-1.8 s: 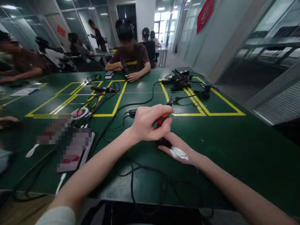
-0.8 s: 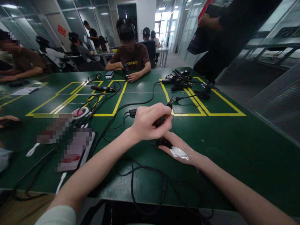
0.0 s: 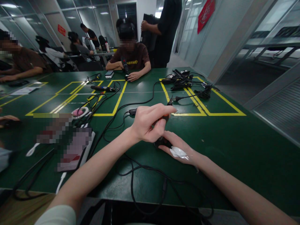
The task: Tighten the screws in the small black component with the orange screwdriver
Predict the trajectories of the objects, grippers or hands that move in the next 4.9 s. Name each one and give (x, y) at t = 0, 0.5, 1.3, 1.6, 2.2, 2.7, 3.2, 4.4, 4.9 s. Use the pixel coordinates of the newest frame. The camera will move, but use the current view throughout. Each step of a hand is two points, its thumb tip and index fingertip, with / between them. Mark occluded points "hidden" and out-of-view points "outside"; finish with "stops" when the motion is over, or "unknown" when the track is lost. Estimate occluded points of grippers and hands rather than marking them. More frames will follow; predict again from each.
left hand: (166, 121)/(176, 116) (171, 119)/(171, 119) (177, 122)/(172, 116) (168, 119)/(172, 116) (173, 116)/(175, 111) (172, 117)/(178, 110) (167, 119)/(175, 115) (185, 122)/(178, 114) (172, 111)/(168, 110)

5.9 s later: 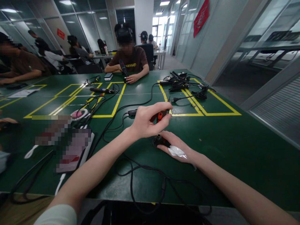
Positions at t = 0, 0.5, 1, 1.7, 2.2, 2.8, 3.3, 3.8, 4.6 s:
left hand: (170, 116)/(172, 111) (165, 115)/(170, 113) (166, 115)/(169, 117) (172, 114)/(178, 112) (168, 114)/(178, 109) (175, 118)/(171, 117) (173, 118)/(175, 114) (171, 113)/(171, 115) (171, 118)/(170, 119)

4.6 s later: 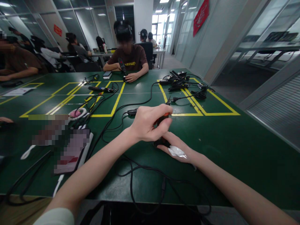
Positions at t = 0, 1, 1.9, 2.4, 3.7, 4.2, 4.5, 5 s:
left hand: (171, 119)/(171, 119) (168, 115)/(162, 122) (171, 115)/(174, 116) (166, 117)/(170, 118) (170, 111)/(161, 118) (171, 112)/(167, 115) stops

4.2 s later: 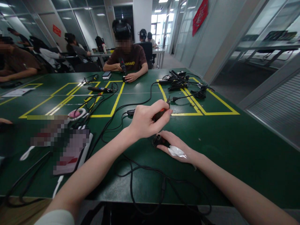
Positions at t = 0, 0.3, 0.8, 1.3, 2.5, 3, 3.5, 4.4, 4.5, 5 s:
left hand: (170, 112)/(167, 115) (170, 112)/(166, 116) (172, 112)/(165, 116) (165, 111)/(165, 116) (162, 114)/(179, 99) (165, 115)/(169, 115) (168, 116)/(162, 119) (170, 112)/(175, 105) (172, 113)/(174, 110) (164, 113)/(168, 117)

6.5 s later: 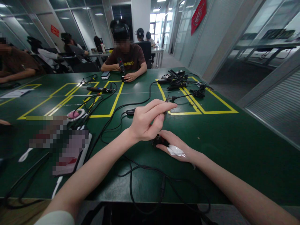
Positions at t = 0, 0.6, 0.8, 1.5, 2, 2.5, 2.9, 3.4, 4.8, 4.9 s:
left hand: (164, 115)/(177, 109) (166, 115)/(168, 116) (167, 114)/(171, 113) (167, 114)/(165, 116) (166, 111)/(166, 113) (171, 118)/(173, 111) (171, 122)/(174, 113) (164, 112)/(174, 110) (199, 140)/(193, 131) (201, 140)/(197, 131)

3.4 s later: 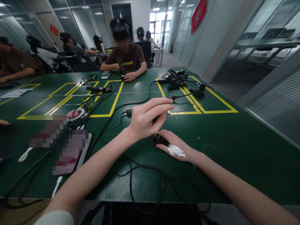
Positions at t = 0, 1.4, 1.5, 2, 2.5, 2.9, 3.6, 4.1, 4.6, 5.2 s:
orange and black screwdriver: (156, 119) hidden hidden hidden (161, 126) (159, 120) (150, 112) (151, 110) (155, 112) (155, 114)
left hand: (164, 111)/(174, 110) (199, 140)/(193, 130) (201, 140)/(197, 131) unknown

